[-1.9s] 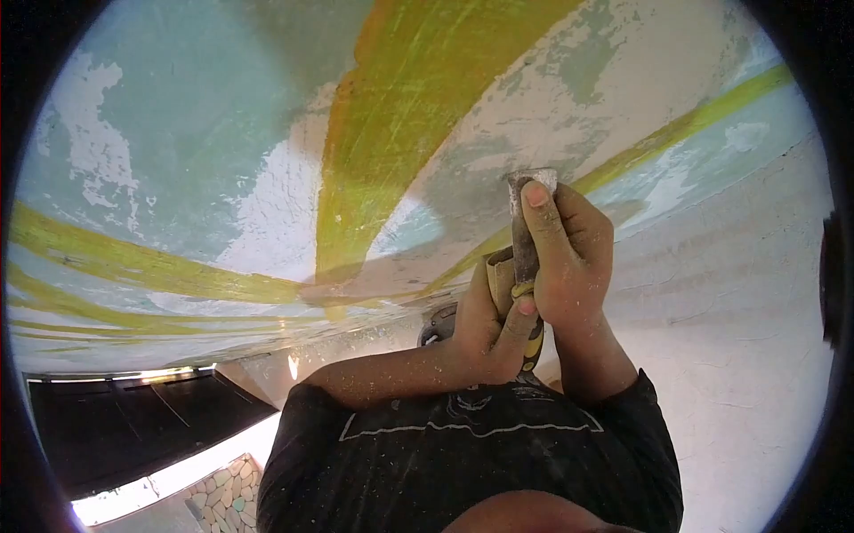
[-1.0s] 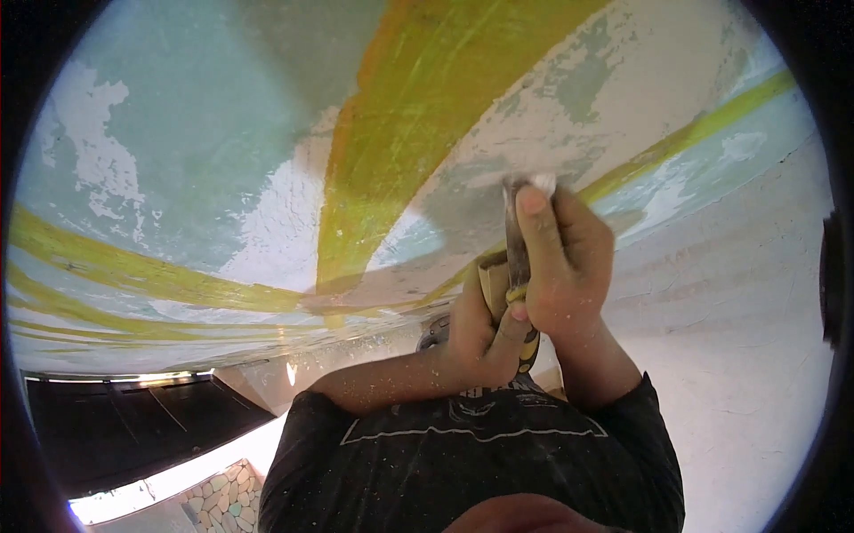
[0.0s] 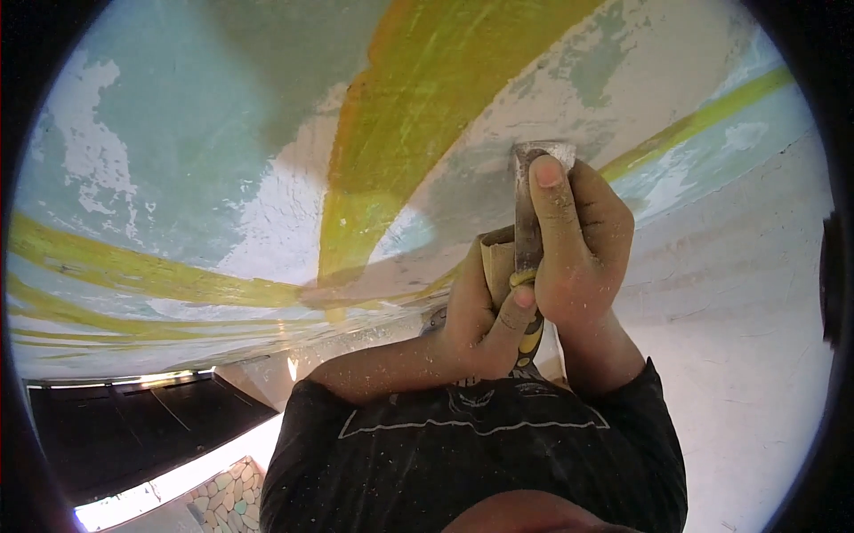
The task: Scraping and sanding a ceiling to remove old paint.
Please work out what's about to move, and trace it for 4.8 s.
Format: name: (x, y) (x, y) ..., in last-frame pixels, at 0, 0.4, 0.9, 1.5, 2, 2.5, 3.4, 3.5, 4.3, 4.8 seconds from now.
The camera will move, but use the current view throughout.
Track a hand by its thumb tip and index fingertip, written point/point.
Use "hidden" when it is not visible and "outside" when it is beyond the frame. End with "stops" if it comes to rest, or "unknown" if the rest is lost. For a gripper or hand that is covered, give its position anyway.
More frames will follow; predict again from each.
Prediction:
putty knife with yellow and black handle: (526, 260) (517, 266) (518, 263) (526, 266) (531, 269) (510, 262) (541, 268) (542, 265) (546, 252) (556, 256)
rolled piece of sandpaper: (498, 266) (490, 271) (491, 273) (502, 274) (511, 275) (489, 270) (516, 267) (515, 267) (521, 264) (530, 265)
left hand: (518, 292)/(521, 236) (512, 293)/(521, 241) (524, 300)/(518, 244) (533, 293)/(529, 243) (534, 289)/(534, 246) (523, 295)/(516, 239) (541, 284)/(536, 247) (544, 279)/(538, 243) (537, 261)/(533, 205) (550, 272)/(527, 215)
right hand: (547, 164)/(529, 201) (530, 182)/(517, 212) (530, 173)/(514, 209) (540, 178)/(524, 212) (536, 186)/(521, 196) (516, 174)/(512, 203) (560, 222)/(538, 225) (566, 215)/(537, 214) (564, 182)/(540, 204) (576, 187)/(542, 188)

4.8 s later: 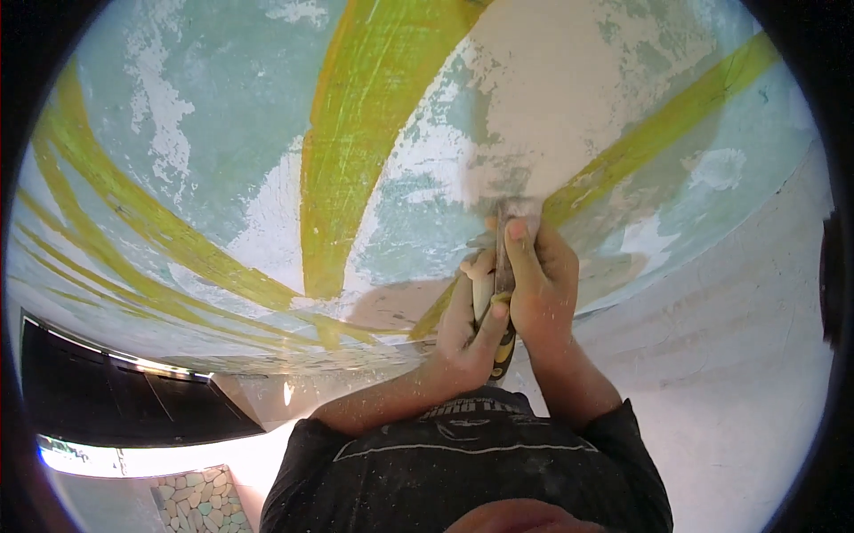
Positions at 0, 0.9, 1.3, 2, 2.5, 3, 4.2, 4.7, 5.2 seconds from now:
putty knife with yellow and black handle: (503, 285) (499, 283) (492, 274) (493, 275) (494, 284) (509, 280) (561, 288) (540, 285) (549, 282)
rolled piece of sandpaper: (482, 294) (477, 296) (469, 292) (473, 299) (477, 313) (486, 301) (498, 312) (505, 313) (520, 309)
left hand: (499, 301)/(484, 250) (494, 308)/(488, 272) (488, 299)/(484, 254) (484, 307)/(487, 267) (490, 311)/(495, 293) (498, 307)/(500, 277) (530, 339)/(504, 291) (528, 323)/(516, 291) (544, 323)/(537, 292)
right hand: (516, 220)/(492, 224) (516, 220)/(507, 221) (500, 217)/(487, 233) (496, 224)/(480, 223) (499, 234)/(490, 251) (517, 232)/(500, 241) (611, 256)/(566, 232) (571, 223)/(551, 228) (574, 214)/(553, 224)

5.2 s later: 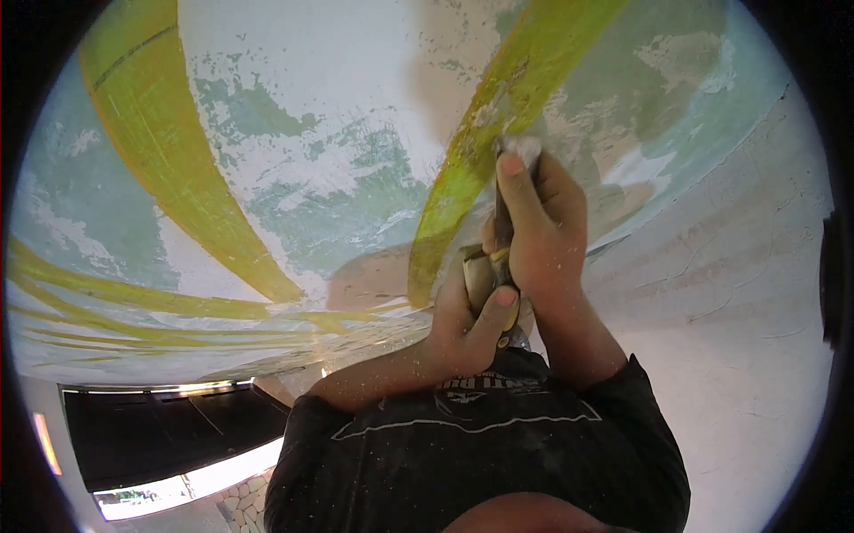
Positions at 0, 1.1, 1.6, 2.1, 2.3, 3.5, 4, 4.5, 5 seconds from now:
putty knife with yellow and black handle: (502, 243) (508, 241) (510, 244) (509, 242) (513, 233) (473, 258) (451, 255) (424, 269) (381, 278)
rolled piece of sandpaper: (478, 277) (489, 275) (491, 279) (491, 275) (490, 266) (455, 290) (438, 284) (414, 297) (371, 299)
left hand: (506, 291)/(500, 252) (517, 279)/(509, 241) (517, 279)/(514, 241) (520, 277)/(514, 241) (515, 277)/(510, 242) (479, 297)/(467, 256) (458, 289)/(447, 254) (433, 299)/(430, 261) (388, 305)/(388, 271)
right hand: (508, 156)/(490, 173) (508, 149)/(498, 169) (513, 147)/(499, 166) (511, 141)/(500, 166) (513, 141)/(498, 157) (479, 209)/(468, 211) (450, 211)/(442, 204) (410, 224)/(412, 217) (354, 212)/(358, 211)

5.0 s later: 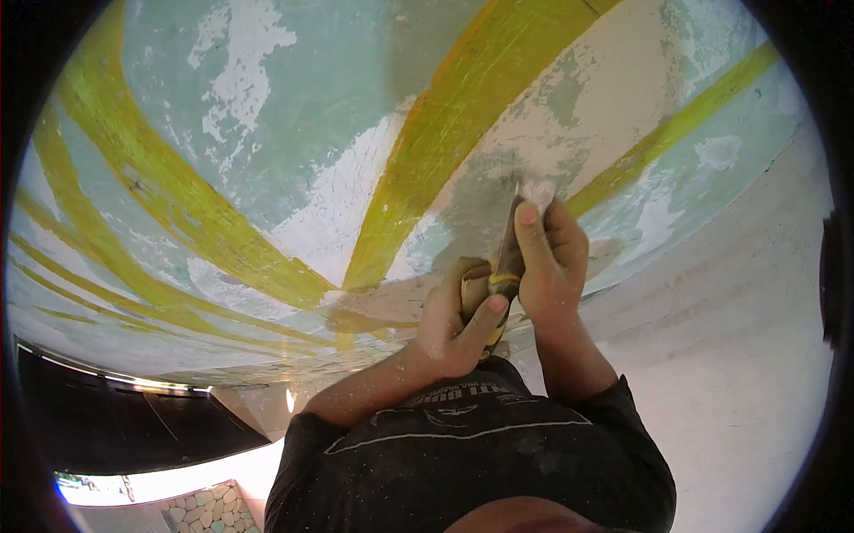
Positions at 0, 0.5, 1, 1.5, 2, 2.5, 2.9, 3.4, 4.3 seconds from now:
putty knife with yellow and black handle: (507, 269) (518, 251) (515, 249) (509, 264) (502, 260) (503, 252) (495, 264) (499, 260) (492, 268)
rolled piece of sandpaper: (474, 293) (491, 283) (488, 283) (491, 297) (477, 289) (477, 281) (475, 294) (479, 292) (473, 297)
left hand: (500, 297)/(490, 271) (515, 285)/(507, 247) (512, 290)/(512, 245) (515, 297)/(515, 266) (498, 284)/(497, 256) (497, 286)/(499, 253) stops
right hand: (525, 202)/(506, 206) (529, 158)/(517, 186) (517, 154)/(508, 186) (510, 174)/(508, 201) (514, 174)/(504, 198) (514, 164)/(503, 186) (507, 170)/(499, 191) (511, 163)/(503, 186) (506, 176)/(501, 205)

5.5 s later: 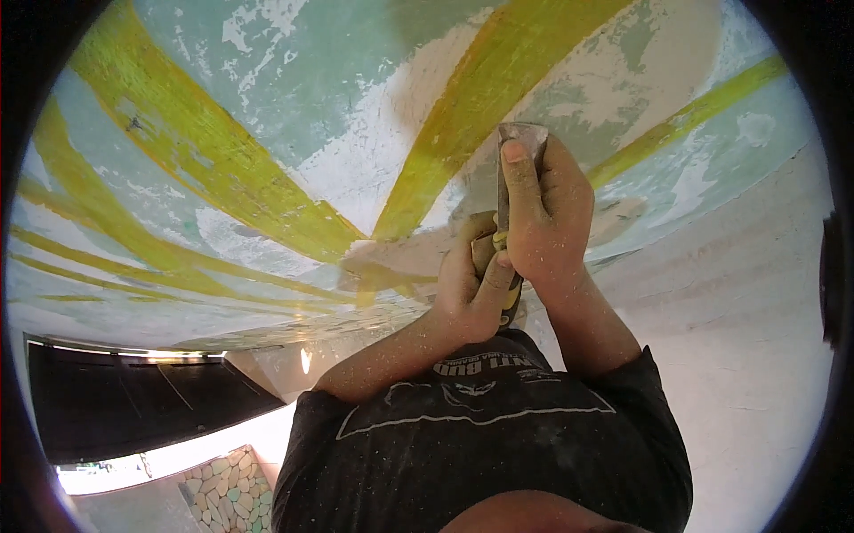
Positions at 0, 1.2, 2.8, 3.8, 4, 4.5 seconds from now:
putty knife with yellow and black handle: (503, 228) (496, 254) (491, 257) (460, 270) (464, 272) (469, 260)
rolled piece of sandpaper: (482, 253) (480, 275) (474, 279) (448, 294) (449, 293) hidden
left hand: (500, 259)/(501, 228) (500, 267)/(500, 244) (490, 273)/(492, 252) (459, 281)/(470, 271) (462, 277)/(468, 270) (468, 276)/(477, 283)
right hand: (511, 156)/(509, 170) (502, 178)/(498, 199) (499, 185)/(496, 208) (461, 232)/(459, 246) (467, 239)/(453, 261) (462, 224)/(460, 257)

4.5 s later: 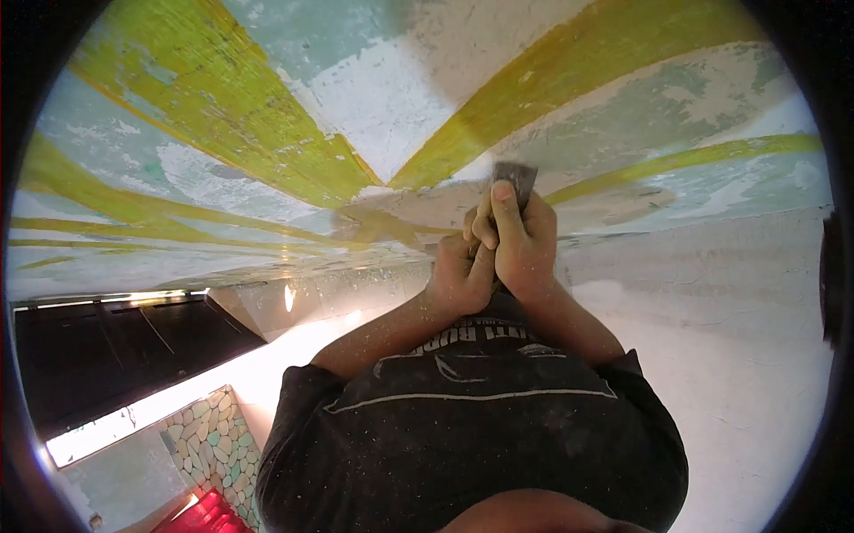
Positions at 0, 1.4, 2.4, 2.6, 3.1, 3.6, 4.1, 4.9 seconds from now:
putty knife with yellow and black handle: (496, 224) (501, 222) (511, 233) (526, 227) (539, 216) (546, 213) (556, 216) (559, 207)
left hand: (491, 240)/(499, 249) (494, 232)/(505, 241) (505, 243)/(506, 249) (519, 240)/(520, 240) (530, 232)/(531, 237) (540, 232)/(543, 242) (551, 232)/(556, 248) (552, 226)/(560, 234)
right hand: (500, 183)/(489, 220) (509, 177)/(494, 212) (535, 197)/(504, 218) (552, 193)/(520, 212) (559, 183)/(534, 210) (558, 179)/(541, 217) (571, 180)/(552, 209) (573, 170)/(554, 194)

